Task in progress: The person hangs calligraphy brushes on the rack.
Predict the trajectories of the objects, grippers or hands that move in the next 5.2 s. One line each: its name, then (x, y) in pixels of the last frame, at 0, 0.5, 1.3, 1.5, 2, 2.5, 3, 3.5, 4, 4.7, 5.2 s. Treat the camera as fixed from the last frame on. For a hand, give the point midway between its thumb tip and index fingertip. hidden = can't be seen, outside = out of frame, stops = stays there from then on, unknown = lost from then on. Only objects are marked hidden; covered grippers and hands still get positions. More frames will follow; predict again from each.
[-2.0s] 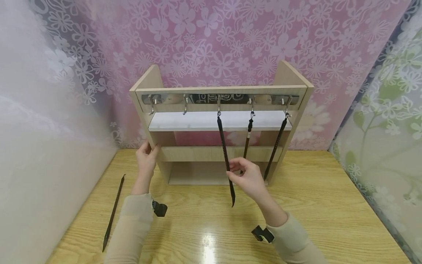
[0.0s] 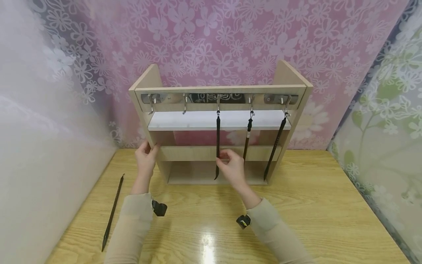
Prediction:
right hand: (222, 156) (222, 155) (222, 155) (223, 155) (232, 157) (264, 151) (292, 142) (295, 139) stops

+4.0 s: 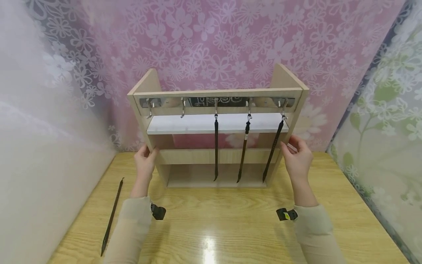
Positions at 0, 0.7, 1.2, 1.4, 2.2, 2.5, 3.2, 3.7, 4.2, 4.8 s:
left hand: (162, 143) (161, 143) (162, 144) (162, 144) (162, 144) (162, 145) (146, 171) (136, 182) (121, 197) (121, 203)

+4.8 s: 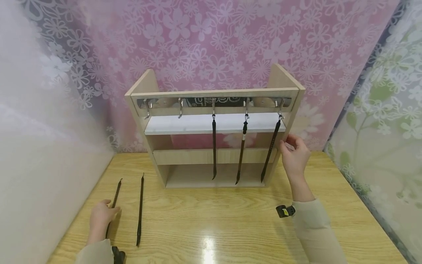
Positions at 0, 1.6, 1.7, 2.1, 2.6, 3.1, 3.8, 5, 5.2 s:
dark brown calligraphy brush: (111, 216) (113, 217) (113, 216) (112, 217) (113, 216) (113, 214) (120, 190) (156, 173) (157, 171)
left hand: (120, 204) (120, 207) (120, 207) (120, 207) (119, 207) (117, 205) (123, 184) (161, 174) (164, 172)

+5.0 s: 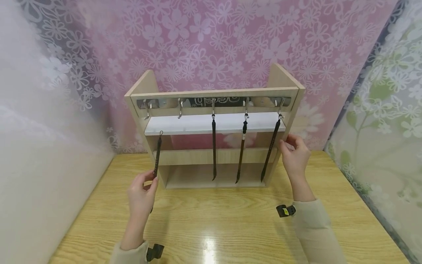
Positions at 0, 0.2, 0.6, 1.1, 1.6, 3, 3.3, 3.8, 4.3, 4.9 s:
dark brown calligraphy brush: (156, 173) (159, 171) (167, 165) (176, 159) (176, 159) (178, 158) stops
left hand: (161, 174) (164, 172) (173, 165) (181, 160) (181, 160) (185, 158) stops

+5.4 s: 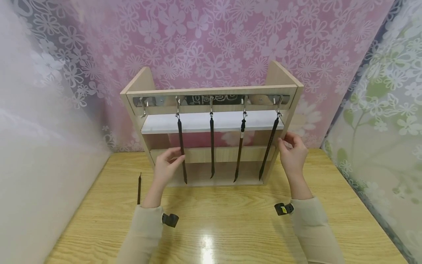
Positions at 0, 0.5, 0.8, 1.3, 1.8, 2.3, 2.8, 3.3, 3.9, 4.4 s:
black calligraphy brush: (138, 202) (138, 202) (138, 202) (138, 202) (138, 202) (138, 202) (138, 202) (138, 202) (138, 202) (140, 211)
left hand: (188, 153) (189, 152) (188, 152) (188, 152) (184, 157) (172, 168) (149, 180) (135, 193) (140, 198) (143, 201)

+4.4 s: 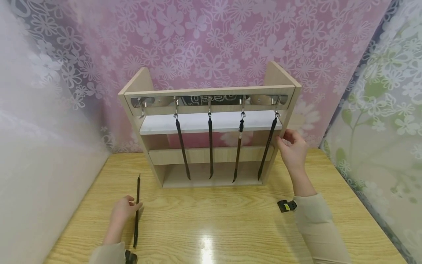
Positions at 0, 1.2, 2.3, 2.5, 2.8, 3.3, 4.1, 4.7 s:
black calligraphy brush: (137, 211) (136, 210) (130, 182) (133, 178) (134, 172) (134, 166) (139, 164) (144, 161)
left hand: (142, 202) (141, 206) (137, 182) (138, 179) (142, 175) (150, 171) (154, 166) (154, 165)

